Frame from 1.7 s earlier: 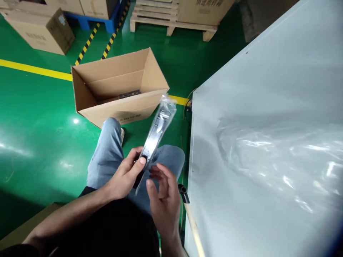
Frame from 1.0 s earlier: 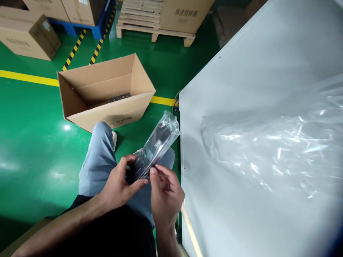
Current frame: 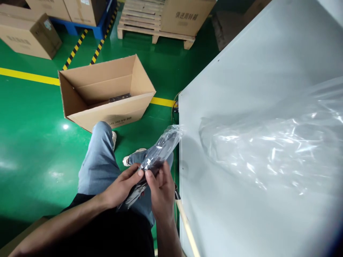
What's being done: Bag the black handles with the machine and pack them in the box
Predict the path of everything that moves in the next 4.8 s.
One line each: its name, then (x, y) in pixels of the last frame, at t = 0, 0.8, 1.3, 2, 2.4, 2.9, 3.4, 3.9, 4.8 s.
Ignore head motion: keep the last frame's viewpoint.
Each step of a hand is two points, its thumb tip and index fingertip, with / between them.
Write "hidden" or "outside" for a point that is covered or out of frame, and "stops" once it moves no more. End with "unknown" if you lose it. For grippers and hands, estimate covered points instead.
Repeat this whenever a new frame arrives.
black handle: (152, 166) (130, 141) (138, 139) (151, 170) (152, 160) (141, 150) (141, 147) (130, 139) (130, 138)
clear plastic handle wrap: (155, 160) (130, 136) (140, 130) (155, 162) (156, 152) (145, 142) (145, 141) (132, 134) (132, 133)
left hand: (146, 168)/(150, 171) (125, 137)/(139, 147) (138, 155)/(136, 150) (145, 171)/(145, 169) (142, 170)/(140, 171) (134, 162)/(132, 163) (133, 161)/(131, 162) (126, 152)/(124, 153) (126, 153)/(123, 153)
right hand: (146, 167)/(151, 155) (131, 186)/(142, 164) (142, 177)/(146, 161) (160, 171)/(148, 160) (144, 174)/(150, 155) (142, 176)/(146, 163) (146, 170)/(142, 170) (136, 170)/(141, 164) (138, 171)/(135, 172)

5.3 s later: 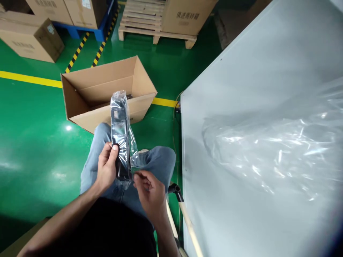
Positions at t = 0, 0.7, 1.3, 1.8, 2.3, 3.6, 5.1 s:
black handle: (121, 139) (136, 160) (137, 158) (143, 164) (142, 170) hidden (129, 162)
clear plastic handle wrap: (123, 137) (138, 155) (140, 151) (147, 159) (149, 163) (140, 188) (145, 160)
left hand: (117, 145)/(117, 153) (131, 159)/(132, 166) (131, 165)/(130, 169) (134, 174)/(132, 174) (135, 175)/(133, 177) unknown
right hand: (135, 174)/(134, 172) (149, 160)/(142, 163) (149, 166)/(154, 153) (163, 159)/(164, 153) (163, 158)/(160, 156) (179, 155)/(175, 163) (181, 160)/(178, 155)

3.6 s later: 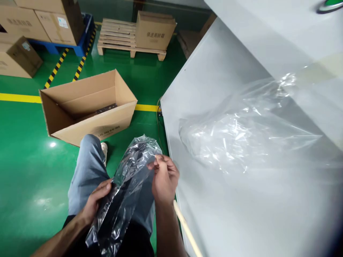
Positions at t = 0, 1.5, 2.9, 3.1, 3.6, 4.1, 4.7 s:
black handle: hidden (115, 168) (111, 176) (116, 180) (120, 179) (107, 185) (96, 154)
clear plastic handle wrap: (126, 191) (130, 164) (132, 170) (134, 180) (135, 170) (133, 174) (111, 140)
right hand: (158, 154)/(156, 161) (159, 157)/(157, 154) (153, 174)/(153, 163) (143, 158)/(137, 148) (135, 152)/(135, 158) (141, 147)/(138, 152) (150, 140)/(151, 136)

